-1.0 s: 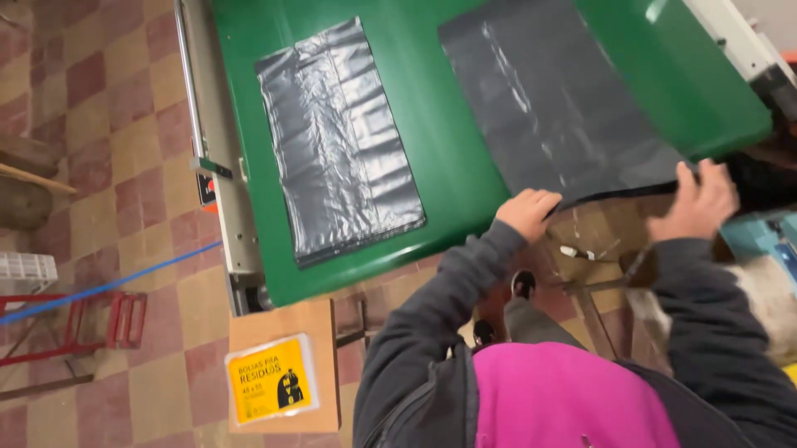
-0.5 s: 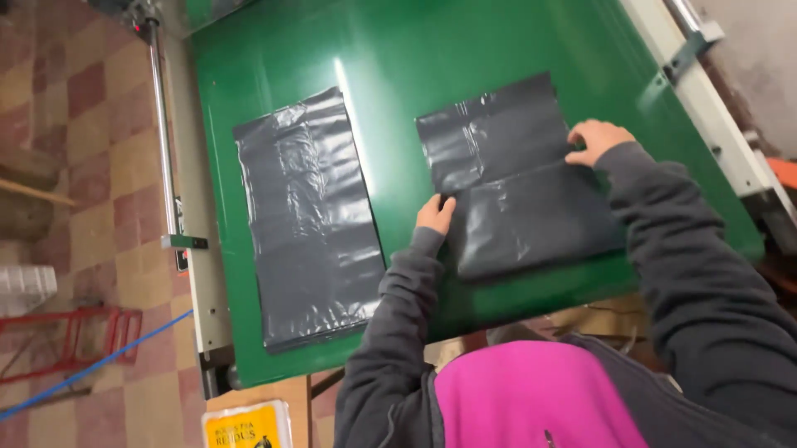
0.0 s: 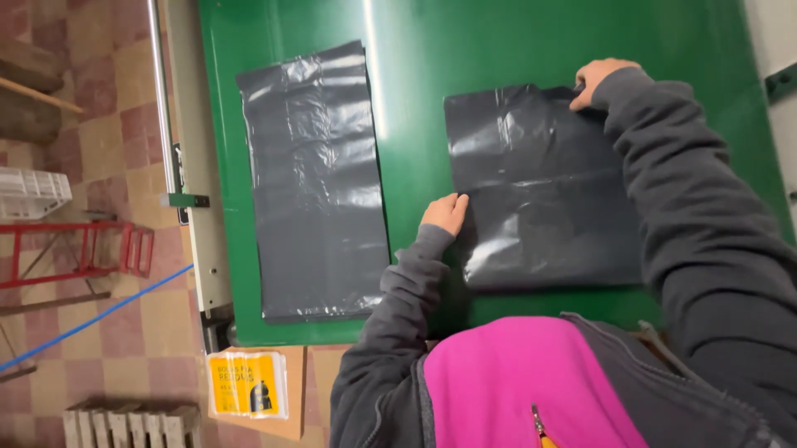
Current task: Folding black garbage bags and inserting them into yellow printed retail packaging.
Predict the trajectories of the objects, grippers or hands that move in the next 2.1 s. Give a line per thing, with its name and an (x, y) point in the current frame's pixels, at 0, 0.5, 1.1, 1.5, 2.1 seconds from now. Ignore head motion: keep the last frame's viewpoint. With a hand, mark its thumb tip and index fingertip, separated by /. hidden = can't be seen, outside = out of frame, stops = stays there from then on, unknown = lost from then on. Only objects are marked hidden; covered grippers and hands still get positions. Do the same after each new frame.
black garbage bag: (542, 189) (545, 245) (551, 265) (587, 258) (564, 274)
left hand: (465, 195)/(457, 204) (457, 208)/(458, 214) (491, 308)/(488, 300) (531, 202)/(539, 233) (423, 307)/(398, 264)
right hand: (572, 114)/(584, 89) (610, 280)/(597, 265) (507, 321)/(515, 281) (595, 298)/(598, 303) (492, 309)/(510, 287)

